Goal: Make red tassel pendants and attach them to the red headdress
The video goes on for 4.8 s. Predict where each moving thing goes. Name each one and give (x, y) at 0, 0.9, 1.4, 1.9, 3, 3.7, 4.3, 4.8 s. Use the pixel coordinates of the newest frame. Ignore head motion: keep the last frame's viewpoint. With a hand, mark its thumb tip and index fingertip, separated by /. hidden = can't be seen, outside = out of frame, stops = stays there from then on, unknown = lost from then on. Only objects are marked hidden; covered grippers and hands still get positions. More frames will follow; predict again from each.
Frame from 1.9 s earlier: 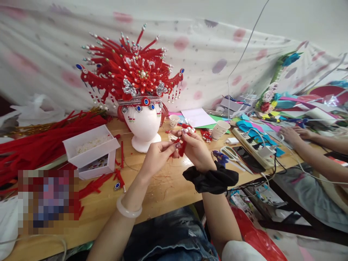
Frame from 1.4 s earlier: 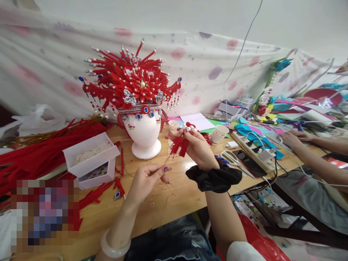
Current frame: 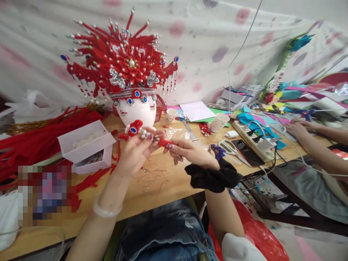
red beaded tassel pendant: (145, 134) (130, 154) (117, 153) (106, 151) (119, 113) (140, 137) (140, 140) (137, 140)
white-handled scissors: (233, 150) (226, 144) (214, 159) (191, 184) hidden (173, 159) (169, 158) (168, 159)
left hand: (156, 137)/(154, 133) (147, 151)/(142, 149) (137, 148)/(130, 148) (124, 143)/(121, 142) (139, 111)/(136, 111) (158, 131)/(154, 132) (156, 134)/(153, 135) (155, 134)/(151, 135)
right hand: (168, 146)/(165, 153) (225, 146)/(227, 147) unknown

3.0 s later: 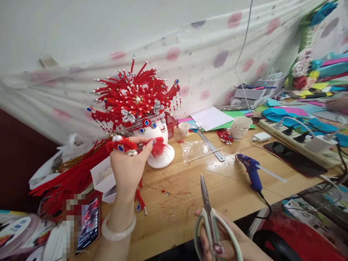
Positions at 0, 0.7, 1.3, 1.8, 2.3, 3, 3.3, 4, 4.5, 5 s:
red beaded tassel pendant: (133, 147) (155, 167) (155, 169) (153, 170) (152, 170) (139, 169) (148, 175) (144, 173) (140, 161) (147, 158)
white-handled scissors: hidden (206, 186) (201, 183) (200, 185) (197, 183) (212, 187) (190, 196) (203, 180) (215, 183) hidden
left hand: (151, 141)/(148, 140) (171, 157)/(169, 158) (171, 159)/(167, 160) (170, 160)/(166, 160) (168, 160)/(164, 160) (155, 159)/(148, 160) (165, 164)/(159, 165) (158, 161)/(157, 163) (144, 140)/(154, 151) (153, 137)/(157, 136)

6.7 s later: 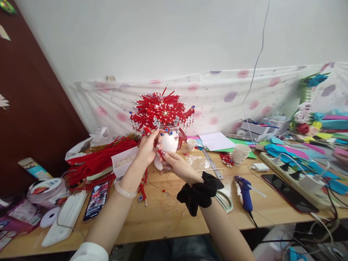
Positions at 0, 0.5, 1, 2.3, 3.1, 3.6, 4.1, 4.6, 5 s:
red beaded tassel pendant: (154, 141) (162, 158) (165, 170) (162, 179) (168, 183) (165, 183) (162, 183) (160, 180) (147, 175)
white-handled scissors: (223, 201) (223, 201) hidden (189, 187) (189, 187) (188, 189) (189, 192) (199, 191) (204, 201)
left hand: (163, 127)/(162, 133) (171, 169)/(171, 167) (175, 172)/(172, 180) (173, 176)/(176, 182) (178, 183)/(180, 189) (175, 183)/(174, 191) (173, 183)/(175, 186) (171, 178)/(174, 184) (161, 172)/(159, 179)
right hand: (162, 151)/(161, 161) (169, 162)/(172, 171) (176, 165)/(181, 175) (192, 220)/(199, 193) (188, 204)/(197, 196) (189, 202)/(197, 198) (189, 203)/(199, 200) (196, 200)/(207, 198) (206, 203)/(209, 201)

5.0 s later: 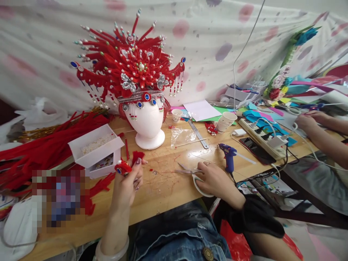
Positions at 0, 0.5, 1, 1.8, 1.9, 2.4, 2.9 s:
red beaded tassel pendant: (127, 165) (122, 169) (136, 167) (150, 173) (146, 166) (119, 134) (110, 118)
white-handled scissors: (196, 175) (199, 172) (201, 171) stops
left hand: (146, 159)/(144, 165) (142, 163)/(141, 167) (154, 165)/(158, 167) (127, 146)/(130, 137) (115, 141)/(120, 137) (95, 89)/(95, 94) (104, 72)/(101, 72)
right hand: (197, 175)/(199, 172) (203, 173)/(203, 171) (193, 155)/(186, 154) (140, 152)/(148, 161) (131, 146)/(143, 155) (105, 112)/(117, 125) (98, 114)/(109, 115)

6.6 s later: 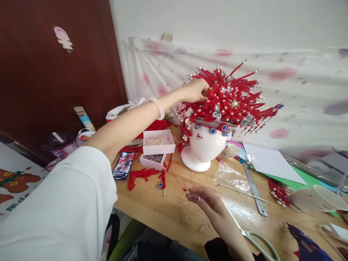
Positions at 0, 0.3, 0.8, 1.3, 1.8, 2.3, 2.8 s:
red beaded tassel pendant: (185, 133) (187, 132) (186, 136) (198, 153) (199, 151) (200, 152) (200, 148)
red beaded headdress: (224, 102) (227, 100) (219, 105) (214, 106) (221, 106) (217, 105) (217, 105)
white foam mannequin head: (204, 146) (204, 146) (202, 148) (198, 151) (204, 156) stops
left hand: (203, 101)/(205, 102) (203, 101)/(204, 101) (211, 106)/(208, 104) (221, 113)/(217, 111) (226, 117)/(224, 114) (220, 113)/(212, 110) (223, 113)/(210, 108)
right hand: (195, 193)/(189, 192) (199, 189)/(192, 188) (212, 154)/(219, 150) (210, 138)/(211, 139) (207, 138)/(208, 142) (211, 137)/(208, 142) (208, 135)/(206, 137)

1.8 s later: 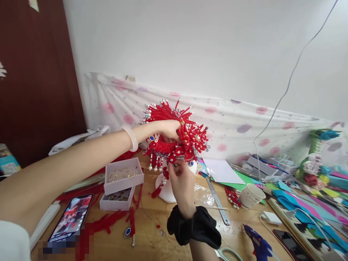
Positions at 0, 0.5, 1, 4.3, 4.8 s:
white foam mannequin head: (170, 181) (171, 183) (170, 182) (188, 174) (188, 174)
left hand: (181, 144)/(179, 142) (176, 141)/(171, 139) (178, 141)/(168, 138) (165, 141)/(164, 139) unknown
right hand: (170, 164)/(172, 166) (172, 162)/(171, 167) (170, 161)/(169, 162) (171, 153)/(167, 151) (172, 155)/(168, 152)

